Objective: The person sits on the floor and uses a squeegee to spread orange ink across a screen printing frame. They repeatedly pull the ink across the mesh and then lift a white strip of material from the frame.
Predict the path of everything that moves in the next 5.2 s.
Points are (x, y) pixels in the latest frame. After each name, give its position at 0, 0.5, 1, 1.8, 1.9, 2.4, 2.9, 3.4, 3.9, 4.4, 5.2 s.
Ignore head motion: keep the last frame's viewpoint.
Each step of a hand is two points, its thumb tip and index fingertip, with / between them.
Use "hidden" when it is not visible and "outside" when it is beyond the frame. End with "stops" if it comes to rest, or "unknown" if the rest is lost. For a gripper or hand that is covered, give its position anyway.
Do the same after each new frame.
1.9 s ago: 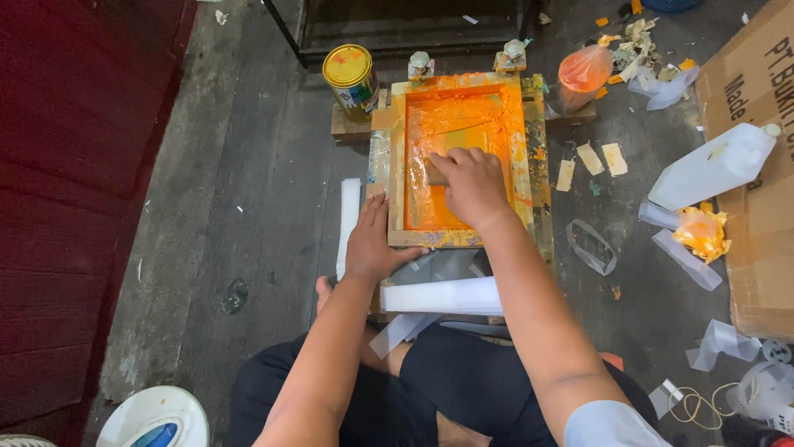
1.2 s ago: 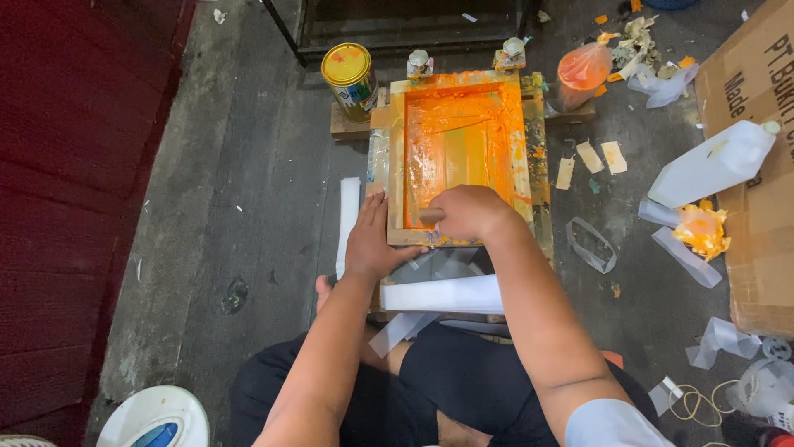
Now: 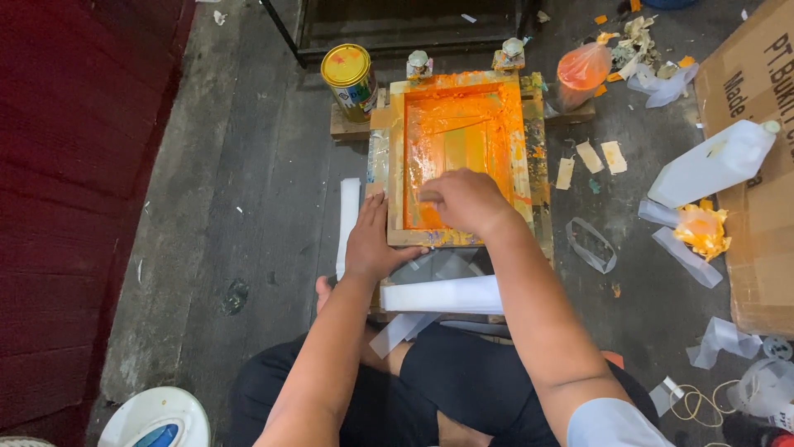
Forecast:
wooden squeegee: (444, 201) (454, 192) (448, 210) (448, 220) (448, 218) (456, 189) (448, 213) (456, 192) (448, 210) (454, 195) (452, 195)
right hand: (440, 202)/(421, 196) (457, 203)/(434, 183) (439, 214)/(429, 210) (445, 227)/(430, 224) (446, 224)/(432, 222) (447, 200)/(435, 179) (435, 223)/(435, 215) (447, 202)/(439, 195) (437, 217)/(430, 213) (446, 208)/(438, 193) (446, 203)/(437, 196)

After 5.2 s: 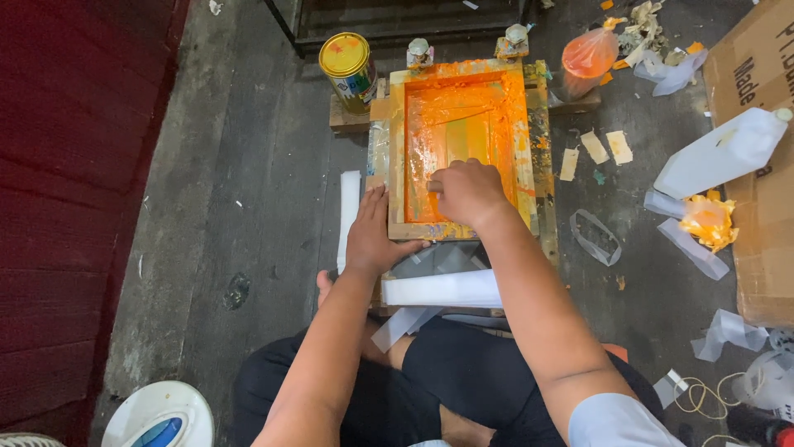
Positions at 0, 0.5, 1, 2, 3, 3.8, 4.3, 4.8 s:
wooden squeegee: (453, 187) (450, 200) (450, 206) (456, 195) (455, 197) (454, 189) (449, 210) (454, 191)
right hand: (447, 196)/(438, 188) (445, 208)/(439, 204) (446, 217)/(437, 208) (451, 204)/(441, 194) (449, 206)/(439, 199) (448, 200)/(440, 191) (450, 219)/(436, 216) (448, 200)/(438, 191)

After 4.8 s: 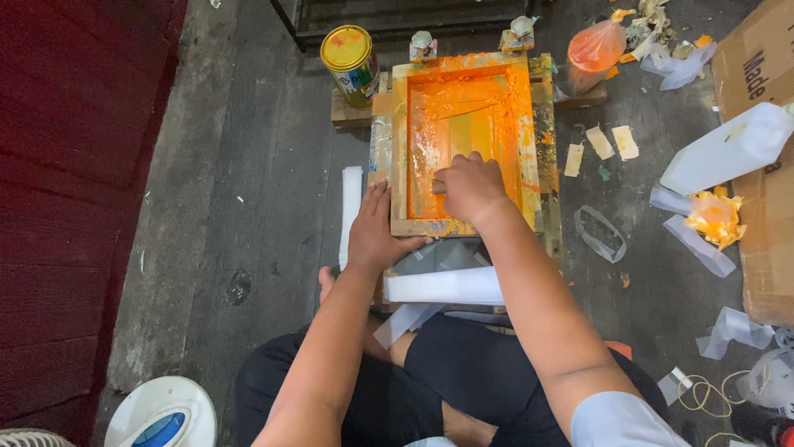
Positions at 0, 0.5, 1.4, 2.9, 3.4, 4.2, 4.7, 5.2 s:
wooden squeegee: (457, 186) (454, 208) (460, 182) (461, 188) (464, 182) (466, 179) (462, 189) (461, 190)
right hand: (451, 195)/(441, 186) (454, 215)/(441, 209) (452, 195)/(443, 177) (455, 198)/(441, 189) (460, 194)/(448, 183) (461, 191)/(450, 178) (460, 198)/(449, 190) (458, 200)/(450, 197)

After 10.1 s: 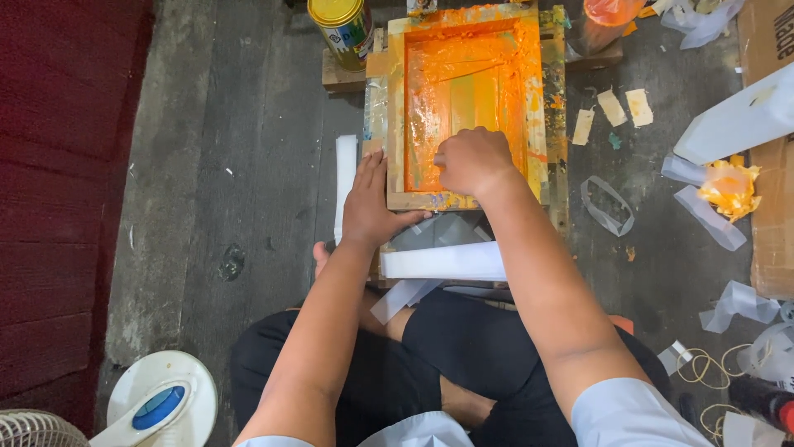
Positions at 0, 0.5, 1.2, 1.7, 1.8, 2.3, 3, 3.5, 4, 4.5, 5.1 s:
wooden squeegee: (460, 159) (461, 158) (460, 159) (460, 159) (460, 159) (460, 158) (460, 160) (463, 175) (462, 160) (462, 171) (460, 153)
right hand: (454, 170)/(453, 172) (448, 169)/(450, 169) (451, 170)/(451, 170) (451, 169)/(453, 173) (451, 169)/(453, 172) (450, 170)/(453, 169) (457, 170)/(451, 170) (463, 184)/(456, 186) (459, 171)/(443, 156) (460, 181)/(445, 173) (455, 166)/(443, 149)

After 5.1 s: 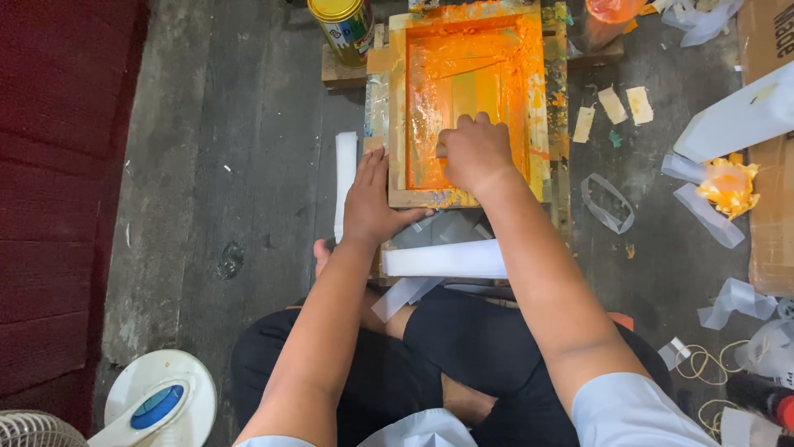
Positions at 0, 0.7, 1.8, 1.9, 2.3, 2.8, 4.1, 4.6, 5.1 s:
wooden squeegee: (463, 150) (471, 150) (489, 124) (490, 127) (488, 128) (482, 153) (464, 202) (478, 199) (478, 199)
wooden screen printing frame with orange ink: (468, 101) (466, 99) (466, 74) (467, 76) (467, 76) (469, 90) (456, 119) (457, 110) (457, 110)
translucent white strip: hidden hidden (461, 176) (461, 176) (455, 174) (435, 202) (416, 195) (436, 181) (402, 177)
left hand: (432, 215)/(388, 158) (433, 211)/(387, 155) (420, 168)/(390, 150) (442, 191)/(421, 165) (451, 203)/(451, 186) (398, 230)/(405, 227) (349, 208)/(345, 204) (376, 211)/(367, 212) (349, 203)/(343, 201)
right hand: (457, 163)/(445, 146) (470, 161)/(451, 145) (476, 153)/(469, 92) (478, 156)/(469, 97) (474, 165)/(467, 102) (479, 178)/(470, 127) (416, 224)/(430, 176) (413, 190)/(423, 184) (467, 152)/(468, 148)

